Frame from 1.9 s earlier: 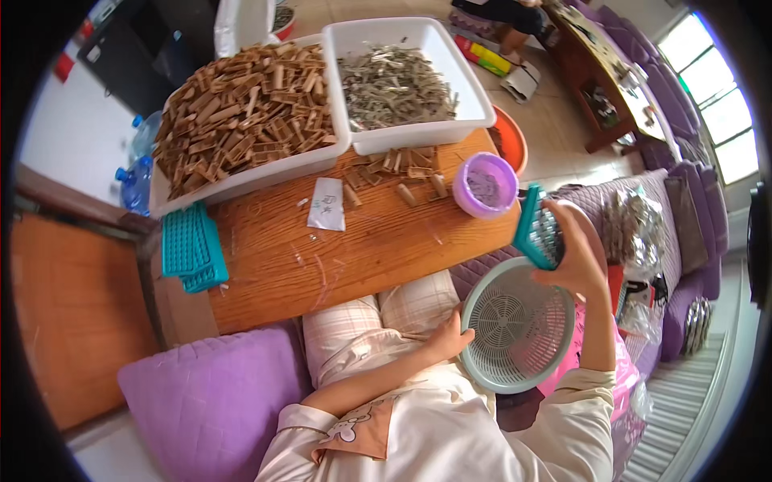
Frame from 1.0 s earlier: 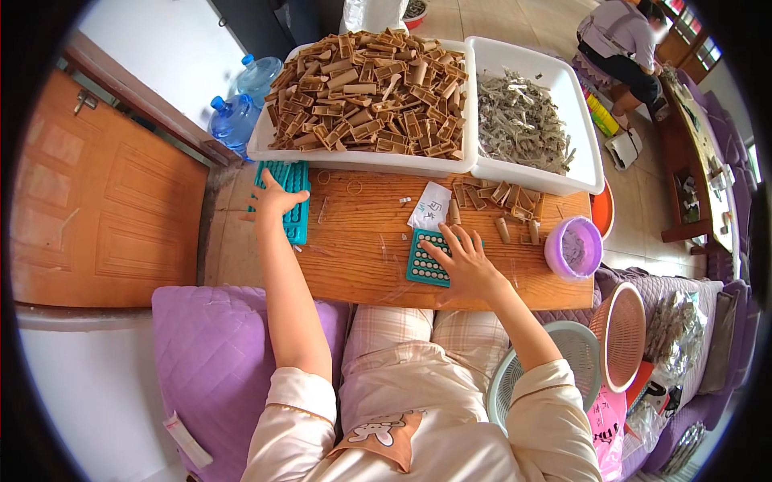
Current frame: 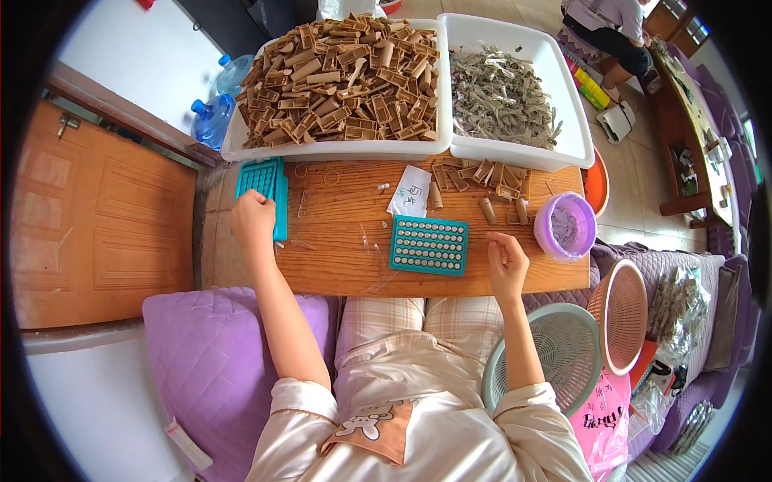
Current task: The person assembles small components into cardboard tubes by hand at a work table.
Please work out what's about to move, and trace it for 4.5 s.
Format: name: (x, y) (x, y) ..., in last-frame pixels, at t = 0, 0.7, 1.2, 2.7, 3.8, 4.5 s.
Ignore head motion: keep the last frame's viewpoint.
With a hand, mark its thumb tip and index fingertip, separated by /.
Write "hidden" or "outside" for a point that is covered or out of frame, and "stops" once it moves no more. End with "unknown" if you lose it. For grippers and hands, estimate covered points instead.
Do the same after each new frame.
teal plastic battery tray: (258, 182) (443, 262) (427, 244) (429, 248) (427, 252) (428, 258)
left hand: (272, 204)/(261, 201) (414, 246)/(409, 223) (400, 251)/(387, 237) (404, 254)/(390, 244) (399, 257)/(392, 241) (396, 262)/(389, 244)
right hand: (495, 244)/(492, 236) (461, 262)/(482, 234) (448, 244)/(469, 221) (453, 237)/(462, 227) (451, 257)/(458, 248) (456, 265)/(462, 248)

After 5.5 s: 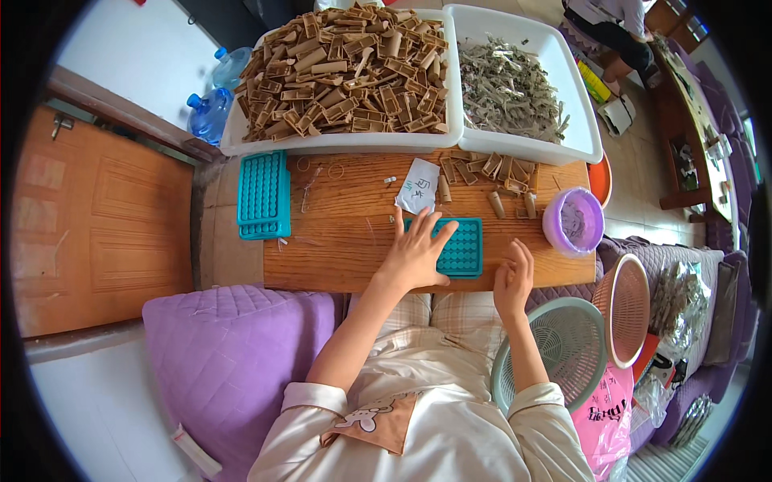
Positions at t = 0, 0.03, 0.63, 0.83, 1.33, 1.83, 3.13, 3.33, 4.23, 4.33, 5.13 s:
teal plastic battery tray: (449, 247) (450, 246) (256, 194) (259, 175) (262, 179) (253, 190) (257, 199) stops
stack of empty teal trays: (263, 195) (263, 195) (263, 195) (263, 195) (278, 210) (275, 201) stops
brown half-tube shell: hidden hidden hidden hidden hidden hidden (398, 198) (407, 285) (379, 246) (366, 238) (389, 261)
LED wire light component: hidden hidden hidden hidden hidden hidden hidden (555, 82) (447, 276) (454, 274) (434, 257)
left hand: (444, 275)/(450, 223) (444, 277)/(452, 222) (281, 206)/(238, 197) (281, 181)/(238, 176) (284, 199)/(240, 175) (285, 209)/(237, 187) (402, 217)/(415, 189) (408, 300)/(425, 276) (426, 266)/(416, 260) (415, 255)/(410, 253) (441, 287)/(421, 251)
right hand: (505, 264)/(507, 243) (509, 263)/(514, 243) (510, 259)/(507, 253) (506, 261)/(503, 254) (505, 260)/(502, 254) (504, 260)/(500, 255) (527, 83)/(524, 90) (556, 65)/(546, 71) (510, 198)/(495, 208) (498, 200)/(482, 212) (439, 258)/(438, 217)

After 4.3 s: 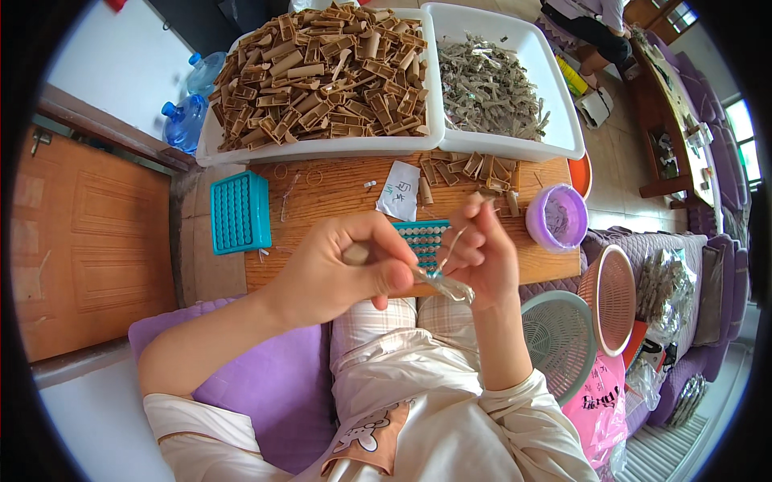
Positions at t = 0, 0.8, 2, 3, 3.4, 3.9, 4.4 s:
brown half-tube shell: (357, 254) (380, 274) (385, 257) (393, 253) (401, 260) (400, 264) (374, 236)
LED wire light component: (448, 284) (425, 267) (441, 262) (412, 259) (420, 263) (413, 272) (369, 229)
left hand: (410, 270)/(403, 266) (435, 298)/(412, 262) (400, 277)/(414, 227) (413, 288)/(410, 233) (415, 303)/(410, 247) (417, 304)/(412, 251) (377, 238)/(386, 193)
right hand: (487, 206)/(472, 219) (429, 266)/(427, 226) (446, 277)/(456, 267) (416, 271)/(430, 264) (419, 280)/(437, 273) (417, 282)/(432, 275) (393, 273)/(405, 233)

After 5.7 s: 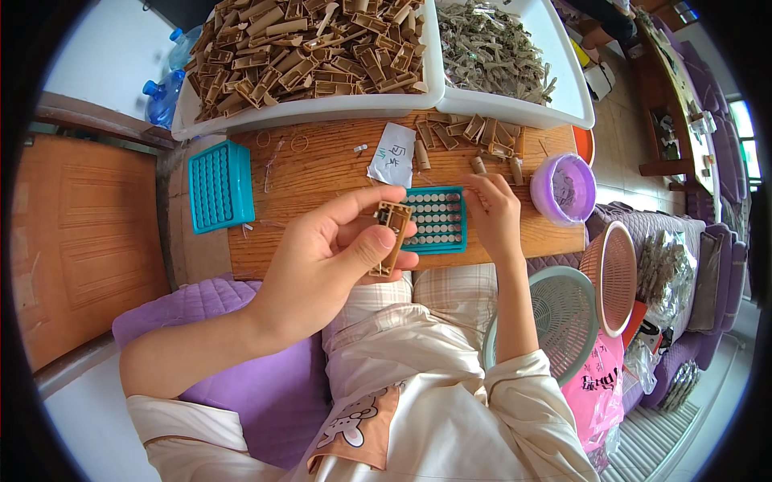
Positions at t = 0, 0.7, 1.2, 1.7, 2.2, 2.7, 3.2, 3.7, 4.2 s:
teal plastic battery tray: (431, 221) (431, 221) (431, 221) (431, 221) (431, 221) (415, 229) (420, 232) (424, 232) (426, 224)
brown half-tube shell: (388, 237) (397, 245) (393, 243) (406, 245) (416, 262) (380, 203) (391, 210) stops
LED wire light component: (385, 219) (396, 235) (388, 244) (401, 244) (414, 262) (375, 204) (386, 211) stops
left hand: (389, 228)/(395, 192) (403, 253)/(408, 218) (393, 258)/(412, 234) (405, 263)/(418, 236) (410, 280)/(420, 242) (382, 214)/(402, 197) (388, 224)/(407, 204) (391, 225)/(408, 209) (392, 227)/(409, 210)
right hand: (466, 194)/(464, 180) (431, 241)/(444, 231) (471, 204)/(471, 184) (468, 210)/(471, 201) (414, 265)/(430, 263) (422, 253)/(418, 182) (432, 257)/(413, 200) (437, 259)/(414, 203) (463, 202)/(460, 188)

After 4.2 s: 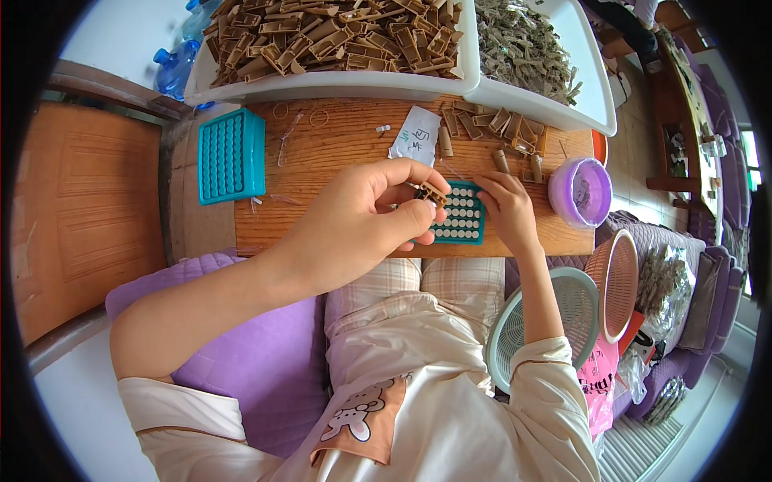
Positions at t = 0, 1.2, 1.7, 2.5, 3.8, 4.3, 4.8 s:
purple plastic cup: (579, 193) (579, 193) (579, 193) (579, 193) (579, 193) (585, 190) (555, 202)
brown half-tube shell: (428, 195) (435, 243) (437, 325) (418, 196) (428, 262) (422, 219) (437, 244)
LED wire light component: (423, 195) (430, 241) (423, 221) (409, 180) (425, 188) hidden hidden
brown half-tube cover: (536, 167) (536, 167) (536, 167) (528, 148) (433, 244) (428, 203) (442, 234)
left hand: (430, 211)/(446, 195) (430, 255)/(441, 229) (426, 340)/(444, 316) (410, 186)/(430, 159) (475, 328)/(451, 227) (444, 275)/(434, 197) (464, 281)/(444, 240)
right hand: (482, 194)/(480, 180) (439, 248)/(456, 244) (444, 314)/(438, 258) (511, 138)/(518, 137) (367, 263)/(378, 234) (563, 207)/(580, 189) (534, 238)/(540, 223)

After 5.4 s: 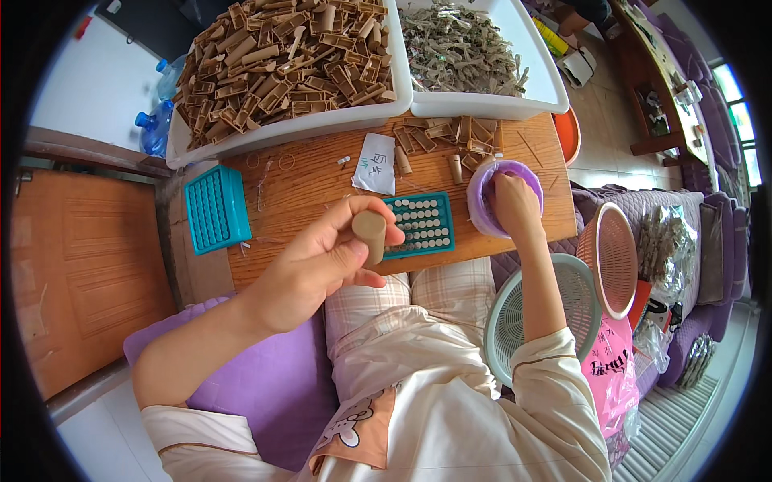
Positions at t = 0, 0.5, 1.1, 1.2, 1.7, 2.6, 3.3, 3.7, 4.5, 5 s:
brown half-tube shell: (365, 236) (356, 224) (367, 226) (368, 226) (382, 242) (372, 245) (475, 303) (526, 332) (526, 332) hidden
LED wire light component: hidden (345, 256) (354, 253) (354, 253) (362, 267) (357, 307) hidden hidden hidden hidden
brown half-tube cover: (376, 236) (365, 224) (374, 228) (375, 228) (389, 243) (381, 247) (484, 306) (531, 333) (531, 333) hidden
small plastic pull tab: hidden (509, 186) (477, 195) (473, 197) (396, 226) (392, 231) hidden hidden hidden hidden
brown half-tube shell: hidden hidden hidden hidden hidden hidden hidden hidden (413, 199) (371, 254)
LED wire light component: hidden hidden hidden hidden hidden hidden hidden hidden (520, 44) (419, 250)
left hand: (375, 245)/(389, 220) (355, 212)/(369, 191) (345, 202)/(376, 208) (347, 203)/(379, 211) (367, 223)/(394, 229) (370, 223)/(390, 231) (318, 82)/(305, 78) (341, 80)/(316, 73) (406, 180)/(417, 161) (364, 259)/(380, 214)
right hand: (494, 189)/(496, 184) (519, 182)/(511, 181) (475, 192)/(472, 184) (462, 195)/(458, 187) (406, 222)/(407, 219) (398, 225)/(402, 225) (567, 297)/(567, 289) (488, 84)/(485, 76) (554, 46)/(528, 34) (422, 257)/(432, 240)

